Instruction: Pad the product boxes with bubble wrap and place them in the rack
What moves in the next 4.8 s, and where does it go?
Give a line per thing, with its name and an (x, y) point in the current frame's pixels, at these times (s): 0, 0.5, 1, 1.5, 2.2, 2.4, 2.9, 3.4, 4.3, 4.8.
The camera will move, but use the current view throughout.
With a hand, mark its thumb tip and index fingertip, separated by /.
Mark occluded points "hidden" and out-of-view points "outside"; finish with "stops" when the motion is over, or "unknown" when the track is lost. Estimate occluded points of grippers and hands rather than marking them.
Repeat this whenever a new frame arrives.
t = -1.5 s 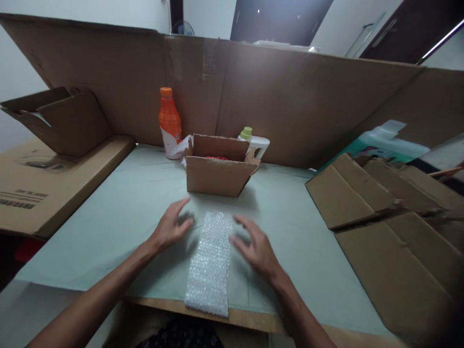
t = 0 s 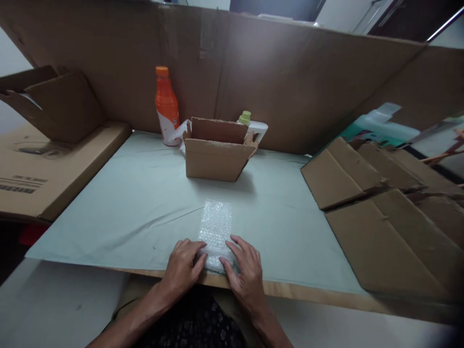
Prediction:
open cardboard box with red snack packets: (217, 151) (217, 151) (217, 151) (217, 151) (217, 151) (224, 148) (220, 147) (218, 145) (221, 144) (233, 158)
bubble wrap strip: (215, 237) (213, 240) (215, 240) (217, 232) (231, 232) (239, 221) (261, 121) (244, 143) (224, 170) (224, 170)
left hand: (203, 253)/(206, 245) (202, 253)/(209, 242) (201, 249)/(208, 236) (201, 236)/(195, 220) (212, 169)/(215, 151) (207, 148)/(212, 137) (203, 158)/(210, 157) (203, 159)/(210, 158) (193, 159)/(184, 136) (204, 176)/(196, 159)
right hand: (224, 258)/(222, 247) (223, 258)/(220, 248) (225, 250)/(220, 240) (221, 238)/(218, 230) (235, 238)/(231, 236) (243, 225)/(239, 222) (259, 137)/(260, 129) unknown

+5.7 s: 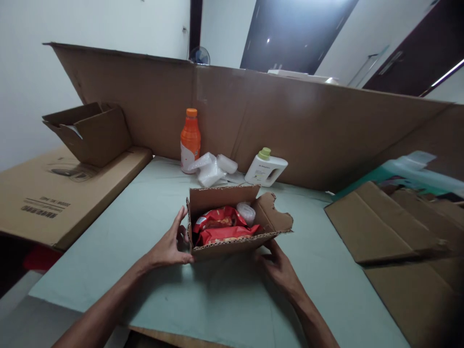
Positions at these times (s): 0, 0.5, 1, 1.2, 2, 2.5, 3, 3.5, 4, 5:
open cardboard box with red snack packets: (232, 225) (199, 222) (127, 163) (124, 149) (143, 173) (180, 210) (164, 210) (156, 196) hidden (126, 141)
left hand: (196, 257)/(184, 206) (178, 259)/(157, 218) (124, 191)/(88, 174) (125, 172)/(88, 155) (119, 190)/(111, 171) (154, 194)/(160, 189) (136, 252)/(124, 220) (156, 233)/(120, 212) unknown
right hand: (255, 252)/(257, 235) (224, 233)/(228, 218) (181, 212)/(188, 192) (189, 228)/(191, 212) (197, 215)/(199, 207) (200, 246)/(198, 235) (185, 256)/(178, 236) (173, 253)/(168, 235) (175, 245)/(170, 237) (134, 156)/(137, 152)

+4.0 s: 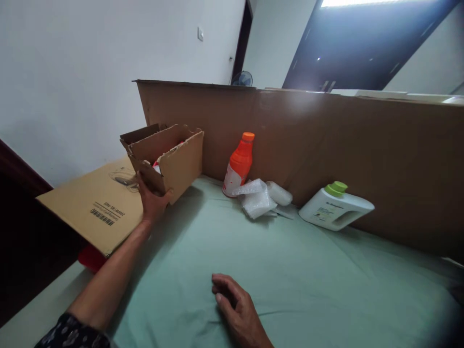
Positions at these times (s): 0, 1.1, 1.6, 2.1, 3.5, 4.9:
open cardboard box with rice cracker bag: outside outside outside outside (330, 312) (309, 309)
right hand: (217, 296)/(211, 282) (178, 176)/(181, 172) (188, 220)/(184, 212) (447, 342)/(425, 321) outside/(367, 331) (425, 335)/(411, 324)

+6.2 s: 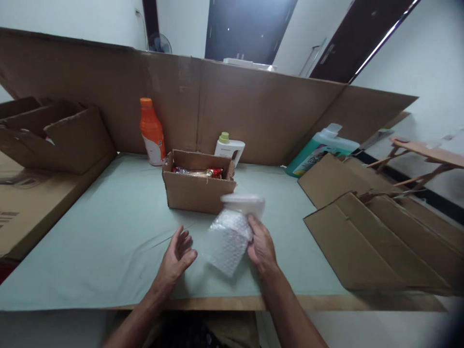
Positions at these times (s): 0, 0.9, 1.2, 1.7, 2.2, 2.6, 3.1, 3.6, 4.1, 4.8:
open cardboard box with rice cracker bag: (199, 183) (199, 183) (199, 183) (199, 183) (199, 183) (199, 183) (200, 182) (205, 174) stops
bubble wrap strip: (231, 235) (229, 290) (224, 285) (195, 253) (213, 254) (204, 253) (196, 253) (196, 253) (194, 257) (193, 256)
left hand: (194, 249)/(182, 227) (205, 264)/(213, 273) (187, 254)/(188, 252) (156, 257)/(156, 240) (174, 254)/(182, 247) (166, 242)/(169, 234) (173, 208)/(167, 188) (176, 210)/(172, 193) (159, 266)/(159, 261) (168, 301)/(176, 291)
right hand: (250, 214)/(243, 216) (243, 297)/(229, 285) (257, 289)/(246, 281) (232, 245)/(226, 237) (250, 271)/(244, 261) (245, 250)/(248, 250) (221, 208)/(224, 196) (232, 204)/(233, 194) (230, 227)/(228, 226) (205, 322)/(191, 299)

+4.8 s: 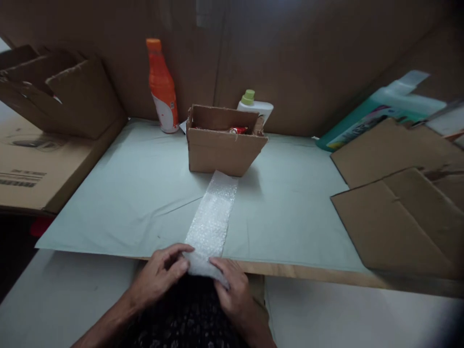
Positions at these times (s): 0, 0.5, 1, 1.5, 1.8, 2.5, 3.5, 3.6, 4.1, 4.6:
bubble wrap strip: (210, 224) (212, 222) (208, 218) (210, 216) (211, 226) (204, 238) (233, 215) (243, 198) (270, 124) (244, 144)
left hand: (188, 260)/(194, 252) (191, 241)/(191, 220) (192, 259)/(200, 238) (198, 237)/(199, 222) (198, 236)/(201, 222) (203, 239)/(205, 227) (200, 153)/(202, 129) (201, 144)/(207, 138) (198, 159)/(207, 155) (198, 158)/(207, 153)
right hand: (221, 280)/(208, 260) (229, 261)/(236, 239) (215, 255)/(203, 249) (213, 251)/(206, 239) (214, 248)/(212, 234) (220, 240)/(219, 234) (243, 209)/(243, 214) (256, 196)/(252, 193) (279, 125)/(279, 123) (252, 136)/(252, 143)

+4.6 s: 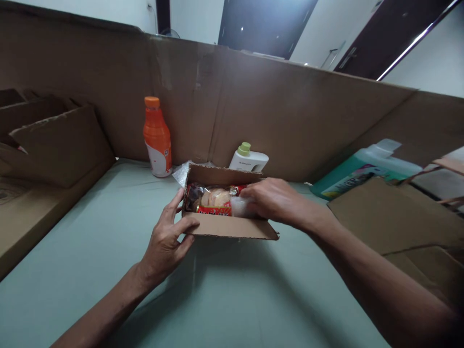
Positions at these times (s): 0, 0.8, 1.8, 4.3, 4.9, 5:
open cardboard box with rice cracker bag: (225, 205) (222, 202) (191, 259) hidden hidden hidden
right hand: (252, 200)/(251, 207) (250, 226)/(254, 207) (223, 285)/(223, 252) (7, 243)/outside (219, 339)/(209, 316) (295, 326)/(285, 301)

